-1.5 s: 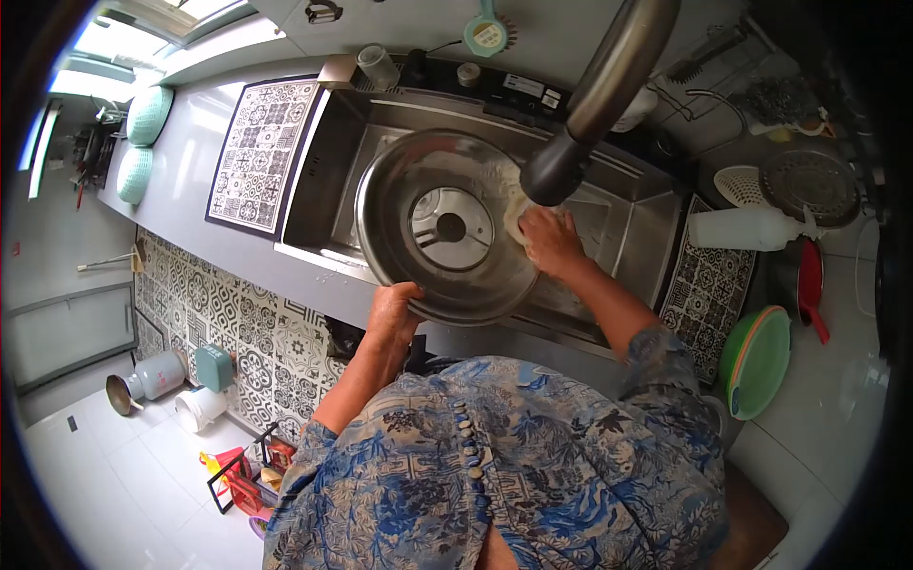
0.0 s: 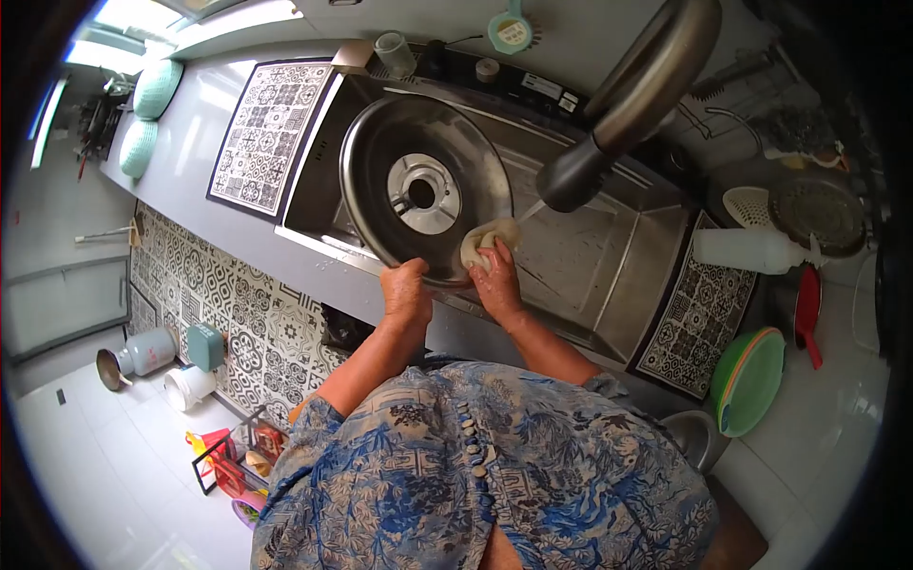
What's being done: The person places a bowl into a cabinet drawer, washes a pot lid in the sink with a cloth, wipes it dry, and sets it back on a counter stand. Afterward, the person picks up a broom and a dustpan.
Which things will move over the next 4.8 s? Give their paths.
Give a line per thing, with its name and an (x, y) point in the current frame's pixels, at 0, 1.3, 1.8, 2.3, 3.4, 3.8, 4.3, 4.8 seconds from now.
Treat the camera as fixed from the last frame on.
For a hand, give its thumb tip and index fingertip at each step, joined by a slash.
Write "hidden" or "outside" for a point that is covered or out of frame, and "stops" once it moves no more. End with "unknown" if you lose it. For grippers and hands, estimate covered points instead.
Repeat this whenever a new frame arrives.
stainless steel pot lid: (424, 192) (418, 200) (410, 193) (408, 197) (435, 201) (435, 194) (451, 212) (446, 199)
beige dishcloth: (486, 242) (462, 249) (476, 228) (487, 245) (513, 221) (493, 258) (532, 227) (513, 255)
left hand: (423, 264)/(419, 246) (421, 258)/(418, 253) (416, 265)/(412, 252) (415, 262)/(411, 250) (412, 265)/(413, 254) (456, 250)/(436, 233) (413, 267)/(417, 260) (457, 250)/(435, 234)
right hand: (475, 261)/(484, 246) (475, 276)/(483, 268) (486, 239)/(498, 226) (497, 253)/(502, 241) (517, 218)/(513, 215) (490, 256)/(482, 249) (535, 227)/(529, 223) (506, 259)/(499, 252)

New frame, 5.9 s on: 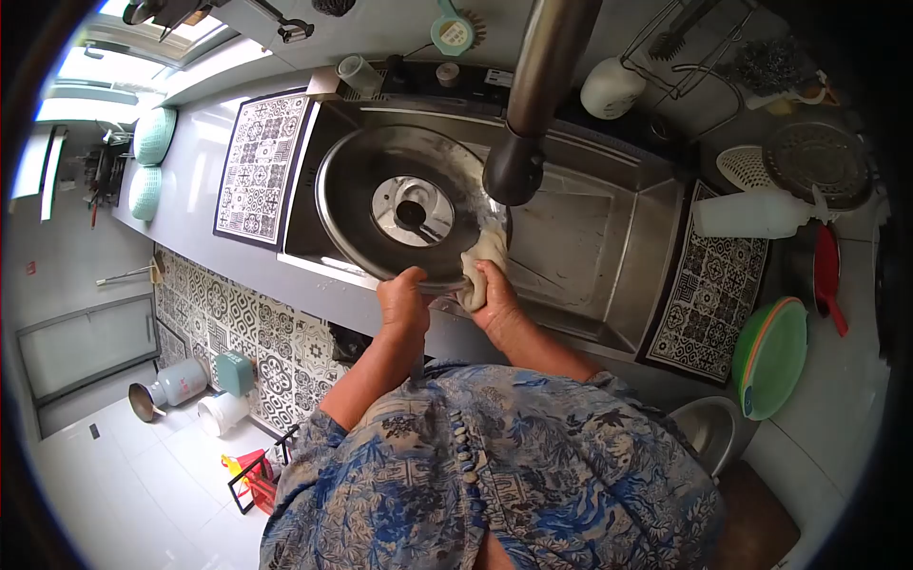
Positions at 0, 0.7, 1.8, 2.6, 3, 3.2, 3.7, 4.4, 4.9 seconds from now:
stainless steel pot lid: (412, 209) (407, 201) (445, 214) (459, 235) (464, 229) (465, 235) (453, 221) (476, 231) (494, 252)
beige dishcloth: (484, 262) (493, 243) (492, 172) (492, 165) (436, 200) (454, 194) (457, 252) (486, 205) (471, 144)
left hand: (422, 266)/(423, 259) (417, 263)/(403, 247) (410, 278)/(415, 263) (418, 289)/(429, 275) (425, 284)/(432, 273) (422, 287)/(431, 276) (422, 277)/(428, 264) (433, 286)/(441, 272) (441, 303)/(450, 289)
right hand: (478, 259)/(469, 254) (492, 252)/(482, 245) (495, 186)/(504, 163) (492, 179)/(493, 159) (438, 238)/(437, 210) (468, 232)/(456, 203) (467, 271)/(455, 242) (488, 200)/(492, 175) (465, 159)/(464, 145)

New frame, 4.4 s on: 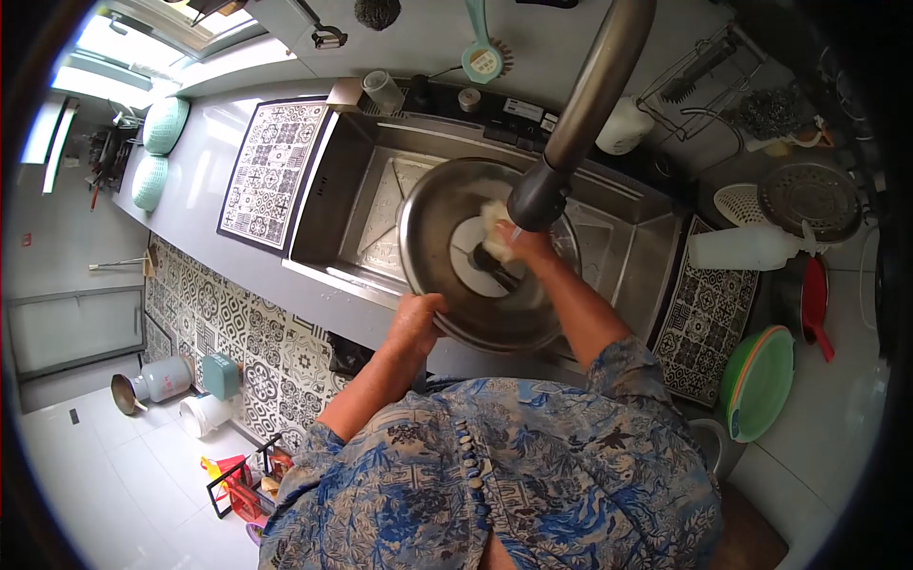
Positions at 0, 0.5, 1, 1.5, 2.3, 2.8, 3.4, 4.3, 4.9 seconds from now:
stainless steel pot lid: (488, 254) (505, 275) (449, 235) (493, 257) (481, 251) (465, 242) (400, 202) (494, 240) (494, 250)
beige dishcloth: (496, 229) (486, 169) (520, 280) (527, 244) (520, 227) (454, 298) (550, 306) (546, 295) (601, 328)
left hand: (443, 303)/(451, 290) (451, 320)/(459, 307) (423, 293)/(424, 278) (454, 309)/(462, 298) (442, 303)/(449, 288) (422, 287)/(430, 279) (343, 232)/(348, 210) (415, 253)/(412, 236) (422, 225)/(442, 229)
right hand: (499, 224)/(504, 201) (479, 183)/(479, 170) (525, 273)/(531, 257) (533, 219)/(543, 208) (527, 221)/(529, 213) (473, 303)/(453, 290) (558, 289)/(553, 282) (573, 261)/(563, 258) (602, 307)/(599, 299)

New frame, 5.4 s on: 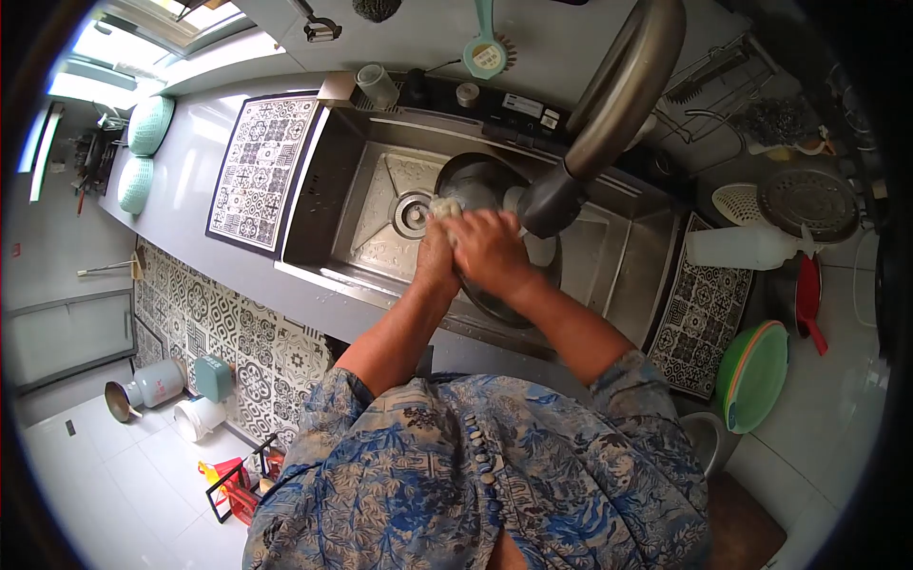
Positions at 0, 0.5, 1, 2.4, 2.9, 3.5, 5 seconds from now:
stainless steel pot lid: (499, 235) (505, 243) (487, 239) (467, 242) (450, 228) (463, 250) (467, 242)
beige dishcloth: (447, 211) (448, 216) (559, 257) (546, 269) (502, 284) (548, 277) (490, 233)
left hand: (431, 214)/(459, 213) (427, 218)/(453, 217) (408, 235)/(432, 228) (383, 256)/(409, 244) (411, 247)/(431, 243) (388, 238)/(405, 244) (399, 250)/(419, 252)
right hand: (459, 244)/(449, 222) (463, 262)/(449, 248) (561, 246)/(563, 231) (552, 257)/(564, 252) (516, 270)/(504, 266) (550, 255)/(541, 258) (498, 262)/(491, 240)

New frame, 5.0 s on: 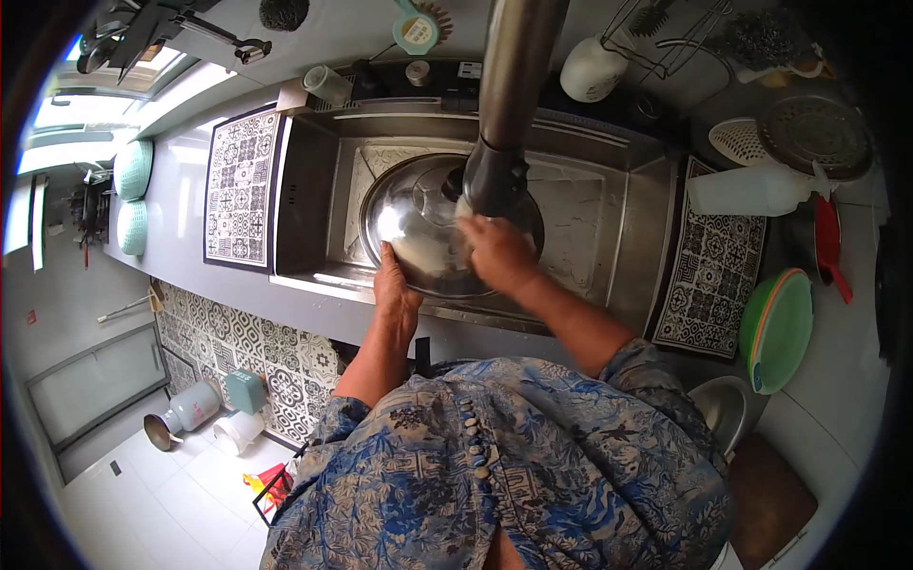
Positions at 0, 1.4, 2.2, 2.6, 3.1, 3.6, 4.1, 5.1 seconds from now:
stainless steel pot lid: (449, 224) (430, 215) (440, 210) (437, 223) (444, 233) (444, 230) (439, 224) (439, 232)
beige dishcloth: (465, 212) (472, 282) (483, 283) (486, 273) (523, 241) (474, 227) (500, 228) (530, 234)
left hand: (380, 245)/(402, 242) (376, 242)/(398, 239) (425, 247)/(432, 253) (379, 239)/(397, 239) (379, 238)/(393, 243) (389, 236)/(404, 237) (379, 241)/(400, 235) (371, 249)/(391, 244)
right hand: (478, 242)/(469, 220) (491, 256)/(482, 258) (505, 263)/(489, 263) (506, 257)/(498, 259) (523, 219)/(525, 200) (485, 228)/(474, 205) (499, 213)/(501, 182) (529, 220)/(527, 218)

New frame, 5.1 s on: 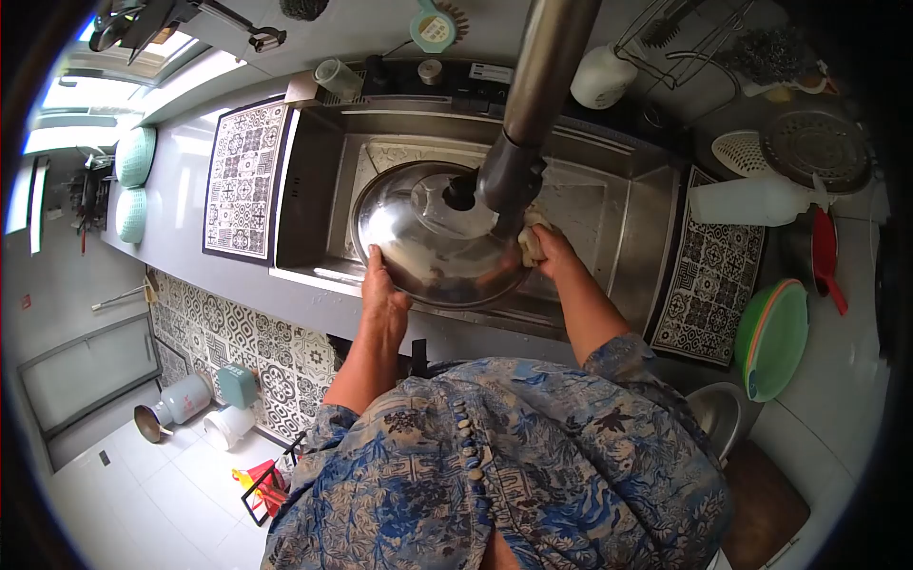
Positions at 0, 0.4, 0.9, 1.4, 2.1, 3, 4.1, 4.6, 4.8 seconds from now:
stainless steel pot lid: (442, 231) (420, 213) (436, 238) (429, 211) (437, 226) (453, 230) (441, 224) (427, 210) (435, 234)
beige dishcloth: (532, 237) (481, 267) (530, 235) (487, 272) (523, 243) (537, 244) (531, 250) (478, 269) (527, 251)
left hand: (374, 245)/(394, 241) (390, 244)/(416, 238) (373, 247)/(389, 247) (400, 243)/(423, 244) (382, 246)/(400, 249) (392, 242)/(410, 243) (378, 236)/(394, 239) (375, 234)/(395, 234) (371, 234)/(389, 240)
right hand: (532, 223)/(529, 221) (492, 254)/(490, 248) (530, 218)/(524, 220) (507, 256)/(491, 255) (520, 227)/(524, 208) (537, 217)/(540, 201) (536, 228)/(528, 226) (504, 251)/(499, 250) (528, 230)/(527, 226)

